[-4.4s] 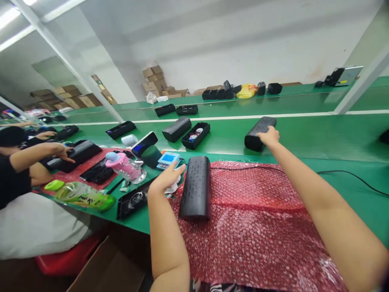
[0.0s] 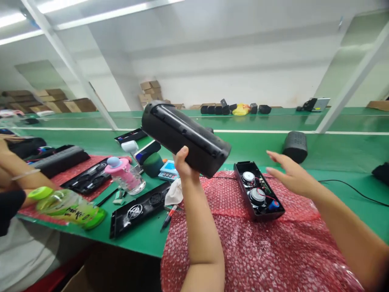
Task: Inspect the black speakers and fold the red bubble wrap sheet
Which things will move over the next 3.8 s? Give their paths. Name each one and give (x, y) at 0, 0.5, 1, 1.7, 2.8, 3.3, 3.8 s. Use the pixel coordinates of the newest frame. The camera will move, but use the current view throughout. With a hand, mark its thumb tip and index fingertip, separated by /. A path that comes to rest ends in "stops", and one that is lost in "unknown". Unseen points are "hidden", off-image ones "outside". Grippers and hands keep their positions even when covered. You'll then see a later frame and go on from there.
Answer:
black speaker: (185, 139) (299, 173) (250, 143) (247, 141) (249, 132) (258, 140) (261, 144)
left hand: (186, 145)/(184, 132) (312, 197)/(254, 130) (263, 158)/(232, 127) (266, 162)/(237, 126) (261, 158)/(234, 126) (222, 159)/(222, 158) (224, 167)/(225, 165)

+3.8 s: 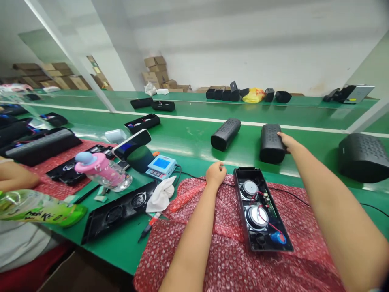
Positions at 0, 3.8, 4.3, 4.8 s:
black speaker: (272, 143) (358, 169) stops
black speaker cover: hidden hidden outside (148, 261)

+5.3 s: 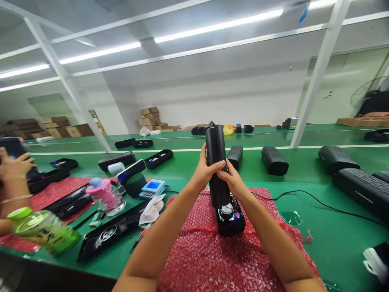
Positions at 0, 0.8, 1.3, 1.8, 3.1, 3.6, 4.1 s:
black speaker cover: (214, 165) (192, 170) (192, 168) (199, 165) (164, 160) (221, 171) (170, 154)
black speaker cover: (221, 164) (229, 164) (228, 159) (222, 160) hidden (252, 158) (240, 182)
left hand: (225, 160)/(211, 143) (177, 163)/(205, 155) (177, 161)/(208, 155) (198, 160)/(207, 156) (157, 161)/(168, 151) (221, 187)/(221, 162) (190, 193)/(177, 152)
right hand: (217, 170)/(216, 158) (237, 164)/(217, 165) (238, 164)/(216, 162) (217, 169)/(219, 158) (236, 197)/(232, 195) (237, 172)/(218, 186) (247, 170)/(222, 177)

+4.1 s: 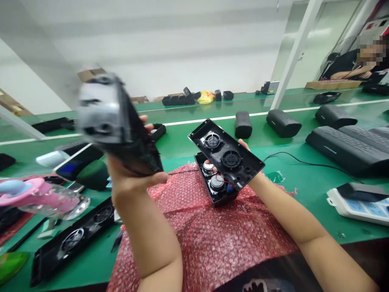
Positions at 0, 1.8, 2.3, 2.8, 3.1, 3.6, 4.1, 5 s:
black speaker body with drivers: (157, 132) (157, 132) (157, 137) (163, 137) (163, 146) (165, 161) (164, 183) (168, 178)
black speaker cover: (119, 126) hidden hidden hidden (69, 173) (89, 177) (3, 204) (59, 182)
black speaker cover: (226, 153) (217, 176) stops
right hand: (237, 139)/(209, 151) (186, 172)/(188, 158) (155, 142)/(160, 145) (159, 141)/(163, 144) (162, 146)/(165, 149) (176, 164)/(176, 160) (178, 203)/(179, 197) (170, 193)/(174, 183)

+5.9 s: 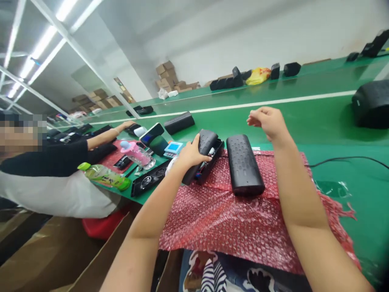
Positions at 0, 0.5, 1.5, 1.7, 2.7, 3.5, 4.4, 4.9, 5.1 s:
black speaker body with drivers: (244, 168) (244, 168) (244, 168) (244, 168) (244, 168) (237, 167) (223, 169) stops
black speaker body with drivers: (208, 162) (208, 161) (210, 160) (211, 160) (211, 161) (198, 157) (196, 173) stops
black speaker cover: (199, 152) (206, 156) (208, 156) (209, 156) (209, 157) (196, 154) (187, 173) stops
black speaker cover: (244, 162) (244, 162) (244, 162) (244, 162) (244, 162) (232, 164) (213, 170) stops
left hand: (212, 159)/(197, 134) (217, 159)/(204, 138) (219, 158)/(206, 137) (221, 157)/(207, 137) (208, 153)/(203, 140) (204, 155)/(190, 137) (198, 169)/(198, 163) (194, 171)/(192, 156) (195, 171)/(193, 156)
right hand: (249, 113)/(251, 118) (264, 105)/(269, 111) (265, 111)/(268, 115) (265, 112)/(268, 115) (271, 125)/(272, 128) (230, 152)/(240, 149) (220, 162)/(231, 146) stops

